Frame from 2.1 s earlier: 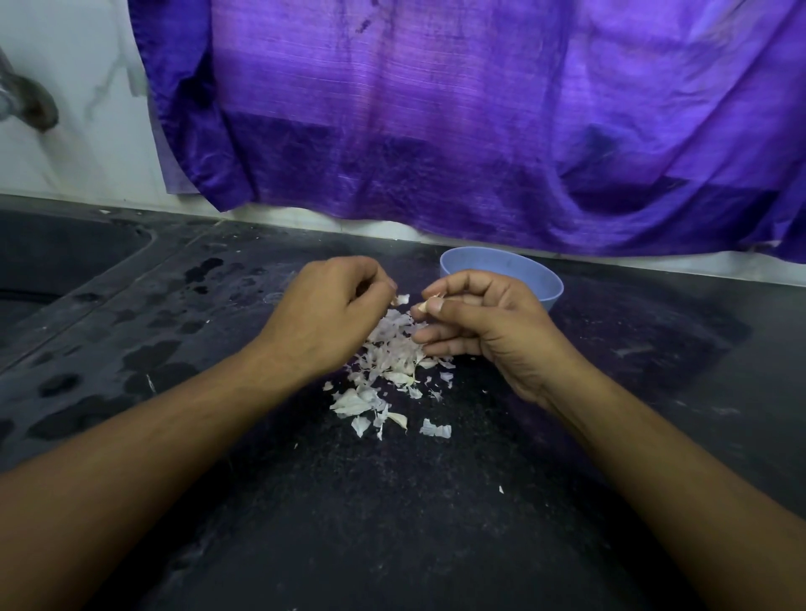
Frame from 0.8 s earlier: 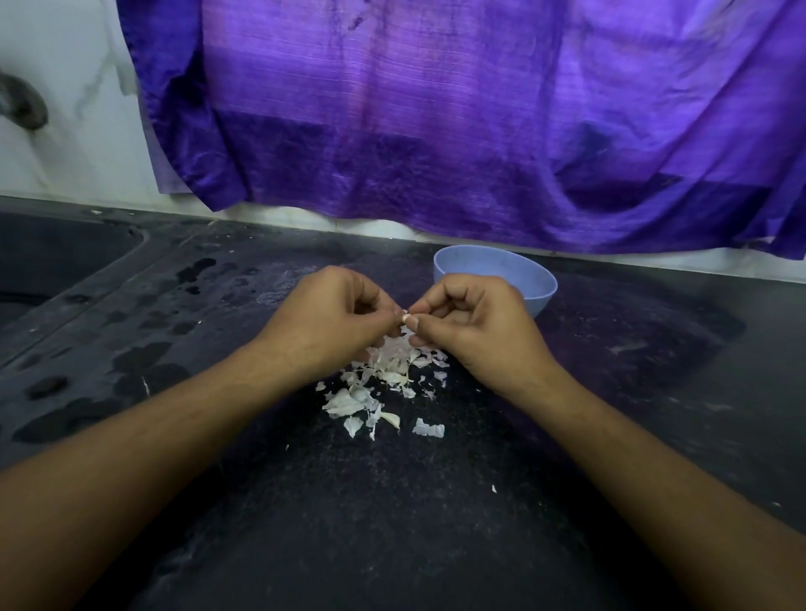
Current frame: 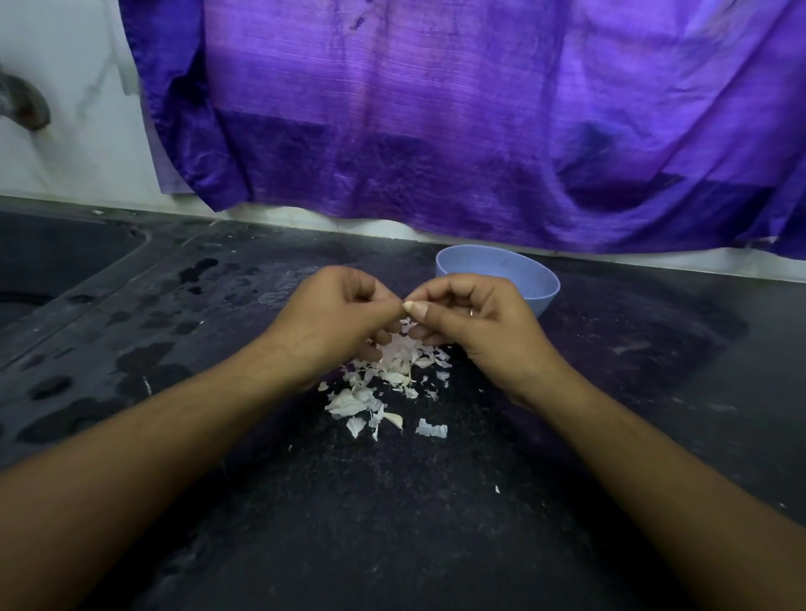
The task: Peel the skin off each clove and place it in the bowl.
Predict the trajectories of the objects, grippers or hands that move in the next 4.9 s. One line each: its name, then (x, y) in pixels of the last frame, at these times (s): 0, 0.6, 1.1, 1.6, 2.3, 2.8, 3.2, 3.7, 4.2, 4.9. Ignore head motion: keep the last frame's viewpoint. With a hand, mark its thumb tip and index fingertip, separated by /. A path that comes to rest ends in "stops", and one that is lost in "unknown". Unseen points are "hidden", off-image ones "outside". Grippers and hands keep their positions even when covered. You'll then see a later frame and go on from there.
small pale garlic clove: (407, 305) (416, 291) (417, 310) (412, 324) (417, 312) (414, 319) (424, 288) (430, 287) (420, 295) (417, 304)
left hand: (401, 305)/(399, 320) (413, 310)/(405, 316) (408, 309)/(408, 323) (406, 322)/(398, 334) (409, 305)/(404, 321) (404, 316)/(402, 327) (397, 307)/(396, 323) (413, 316)/(397, 318) (421, 299)/(412, 305) (404, 303)/(404, 315)
right hand: (415, 310)/(411, 306) (423, 305)/(417, 287) (418, 315)/(415, 304) (410, 329)/(410, 317) (414, 318)/(412, 305) (410, 327)/(410, 314) (429, 296)/(421, 284) (436, 291)/(435, 281) (426, 298)/(428, 292) (421, 308)/(420, 300)

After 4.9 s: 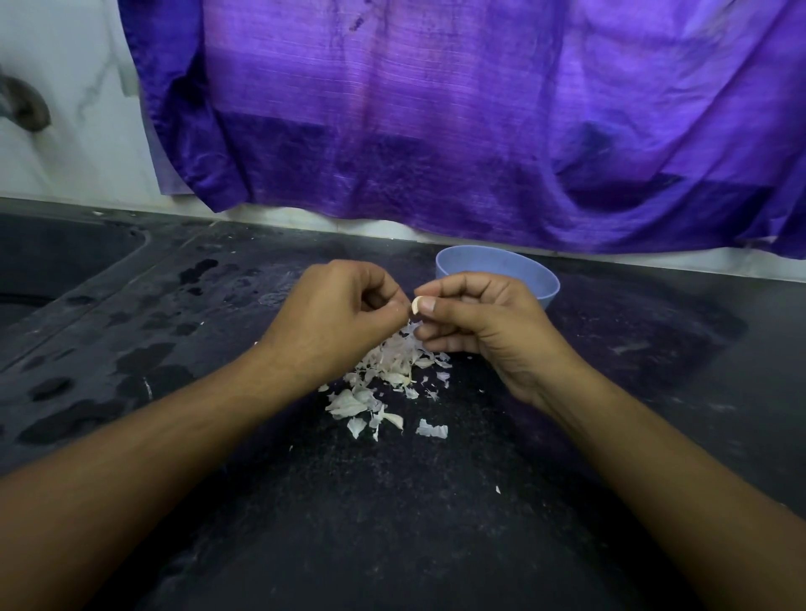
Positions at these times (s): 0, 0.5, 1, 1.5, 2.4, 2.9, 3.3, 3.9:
small pale garlic clove: (417, 305) (417, 298) (411, 305) (415, 301) (412, 320) (406, 305) (417, 298) (423, 292)
left hand: (404, 304)/(404, 315) (421, 304)/(414, 304) (406, 305)/(407, 310) (413, 303)/(412, 307) (402, 316)/(397, 331) (404, 315)/(406, 333) (416, 296)/(406, 314) (417, 304)/(413, 301)
right hand: (421, 309)/(420, 300) (425, 302)/(423, 298) (417, 309)/(420, 305) (424, 304)/(426, 299) (410, 330)/(408, 317) (413, 313)/(410, 306) (420, 306)/(421, 302) (430, 293)/(426, 289)

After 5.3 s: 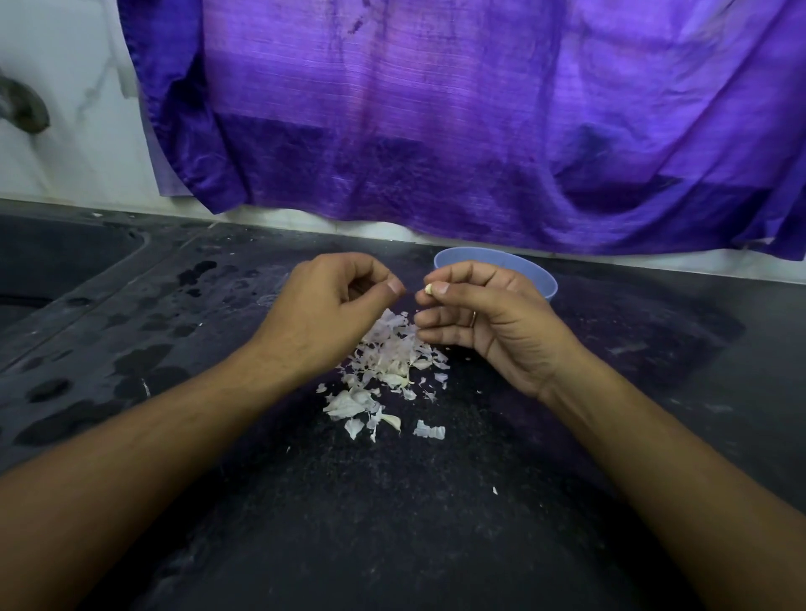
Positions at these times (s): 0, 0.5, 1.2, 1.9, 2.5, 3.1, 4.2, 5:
slender garlic clove: (392, 421) (392, 421) (392, 421) (399, 392) (415, 305) (412, 306) (415, 304) (422, 280)
left hand: (398, 278)/(399, 296) (406, 298)/(403, 304) (389, 283)/(387, 296) (405, 295)/(393, 306) (408, 306)/(407, 312) (401, 306)/(400, 314) (407, 303)/(410, 312) (393, 316)/(390, 331)
right hand: (432, 295)/(427, 287) (489, 263)/(498, 261) (409, 337)/(418, 335) (394, 401)/(393, 392) (415, 318)/(424, 305) (414, 317)/(412, 303) (420, 309)/(413, 303) (424, 293)/(419, 281)

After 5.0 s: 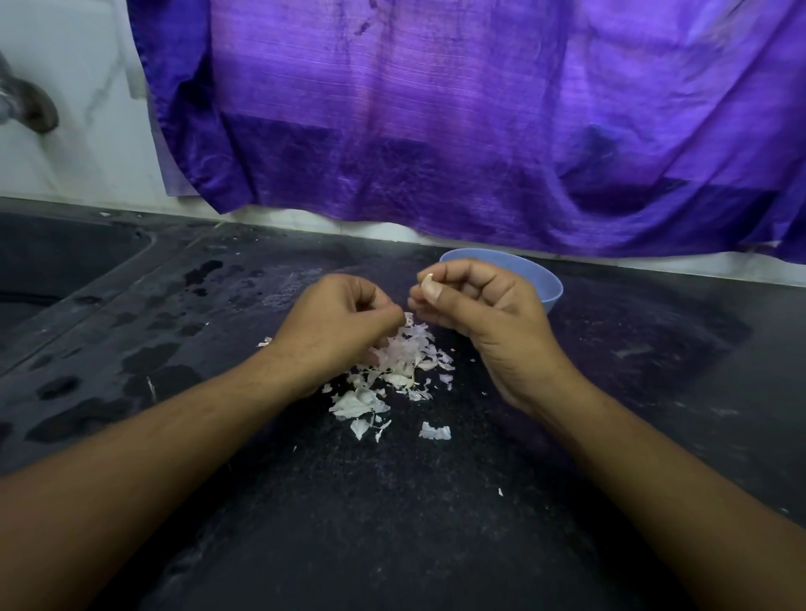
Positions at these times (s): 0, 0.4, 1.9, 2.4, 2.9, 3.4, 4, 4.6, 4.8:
slender garlic clove: (428, 281) (420, 300) (411, 303) (422, 291) (423, 304) (418, 312) (413, 309) (431, 294) (424, 301)
left hand: (399, 316)/(396, 332) (413, 296)/(409, 312) (405, 302)/(407, 314) (400, 305)/(400, 320) (415, 299)/(408, 314) (409, 312)/(410, 318) (408, 306)/(407, 315) (416, 290)/(402, 317) (406, 302)/(410, 301)
right hand: (430, 295)/(425, 283) (428, 306)/(420, 300) (420, 306)/(417, 298) (426, 303)/(421, 293) (421, 314)/(412, 302) (419, 320)/(416, 310) (416, 316)/(413, 311) (433, 302)/(425, 298) (430, 310)/(429, 302)

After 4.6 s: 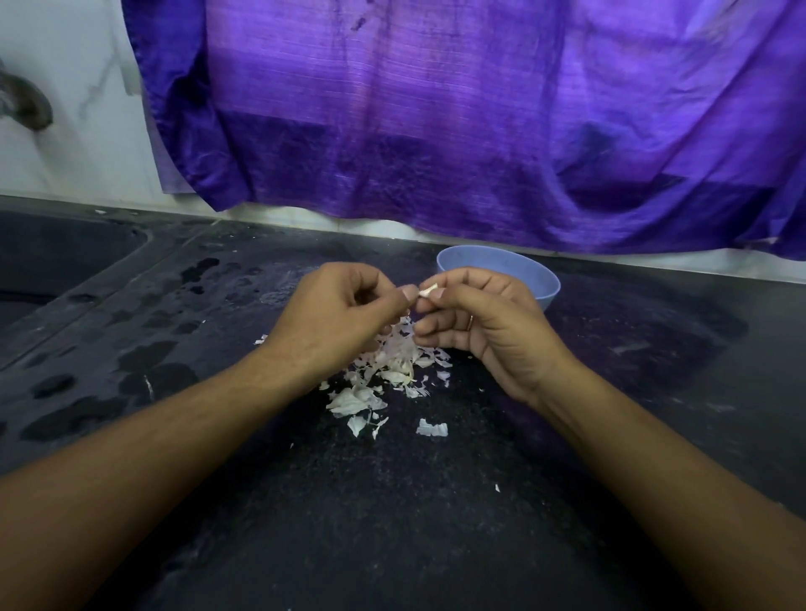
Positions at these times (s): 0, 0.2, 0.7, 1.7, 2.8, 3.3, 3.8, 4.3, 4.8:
left hand: (412, 287)/(399, 314) (403, 299)/(407, 298) (423, 301)/(412, 302) (418, 291)/(408, 296) (427, 305)/(415, 299) (409, 302)/(412, 306) (409, 295)/(402, 300) (379, 293)/(398, 292) (412, 297)/(391, 307)
right hand: (430, 299)/(422, 295) (427, 307)/(426, 299) (429, 301)/(416, 302) (430, 293)/(420, 292) (428, 301)/(426, 295) (416, 308)/(422, 299) (443, 279)/(445, 269) (505, 254)/(503, 255) (479, 250)/(487, 269)

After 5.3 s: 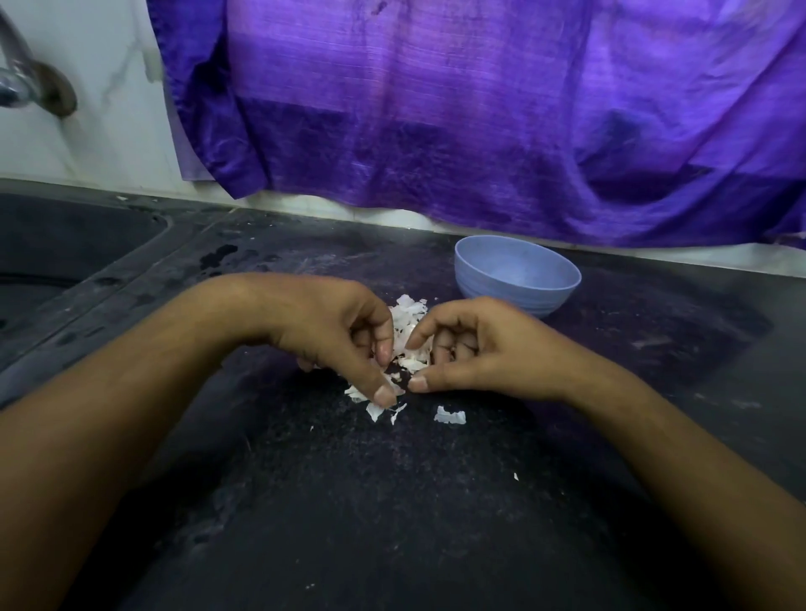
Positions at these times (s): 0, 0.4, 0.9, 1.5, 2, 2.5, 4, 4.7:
stubby garlic clove: hidden hidden hidden hidden (427, 312) (422, 303) (431, 294) (441, 277)
pile of papery garlic skins: (404, 352) (404, 352) (401, 353) (375, 354) (409, 353) stops
left hand: (390, 402)/(384, 367) (395, 361)/(385, 355) (380, 361)/(380, 352) (385, 327)/(385, 329) (420, 308)/(410, 316) (413, 295)/(411, 296) (422, 297)/(423, 302) (421, 289)/(419, 298)
right hand: (413, 387)/(412, 353) (426, 367)/(431, 358) (419, 362)/(425, 347) (381, 372)/(373, 362) (414, 323)/(423, 309) (439, 307)/(435, 296) (435, 301)/(431, 289) (438, 287)/(434, 270)

